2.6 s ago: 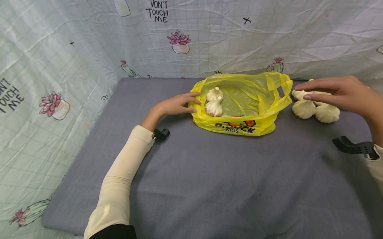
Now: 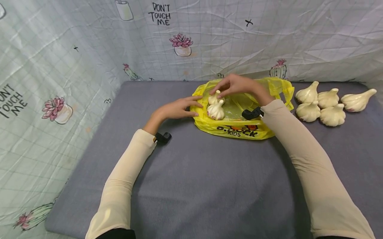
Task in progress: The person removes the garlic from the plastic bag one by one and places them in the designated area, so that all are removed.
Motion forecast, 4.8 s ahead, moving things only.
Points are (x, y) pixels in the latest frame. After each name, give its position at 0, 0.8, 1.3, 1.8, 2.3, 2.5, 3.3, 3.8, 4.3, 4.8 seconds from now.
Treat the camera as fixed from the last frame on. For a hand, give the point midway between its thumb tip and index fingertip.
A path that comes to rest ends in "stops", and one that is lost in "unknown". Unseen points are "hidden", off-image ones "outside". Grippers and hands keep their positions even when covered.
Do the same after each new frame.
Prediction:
white garlic bulb: (215, 99) (222, 100) (225, 97) (233, 94) (241, 95) (245, 95) (266, 96) (275, 98) (287, 97) (307, 97)
right hand: (213, 97) (216, 98) (219, 93) (228, 91) (237, 92) (242, 90) (263, 91) (274, 93) (287, 91) (309, 91)

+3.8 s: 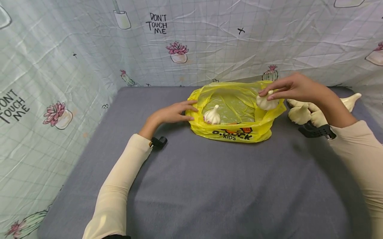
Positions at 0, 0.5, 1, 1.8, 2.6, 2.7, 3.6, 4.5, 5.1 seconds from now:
white garlic bulb: (267, 102) (278, 101) (297, 101) (328, 104) (350, 107) (351, 107) hidden (344, 124) (344, 122)
right hand: (266, 97) (278, 95) (298, 95) (328, 96) (347, 97) (348, 97) unknown

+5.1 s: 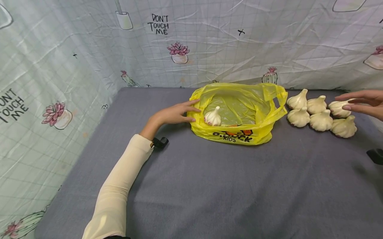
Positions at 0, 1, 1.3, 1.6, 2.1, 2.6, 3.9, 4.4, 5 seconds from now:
white garlic bulb: (213, 118) (213, 118) (213, 118) (213, 118) (213, 118) (213, 119) (223, 110) (231, 109) (241, 111)
right hand: (337, 98) (257, 88) (239, 89) (228, 94) (216, 107) (209, 112) (220, 104) (229, 102) (240, 104)

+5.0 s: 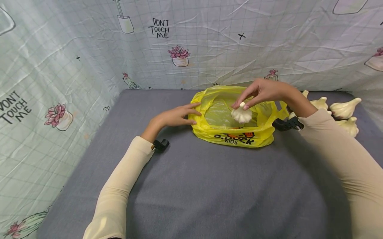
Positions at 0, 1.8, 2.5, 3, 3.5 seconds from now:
white garlic bulb: (242, 114) (312, 124) (340, 137) (357, 144) (357, 145)
right hand: (240, 108) (314, 116) (343, 129) (357, 135) (361, 137)

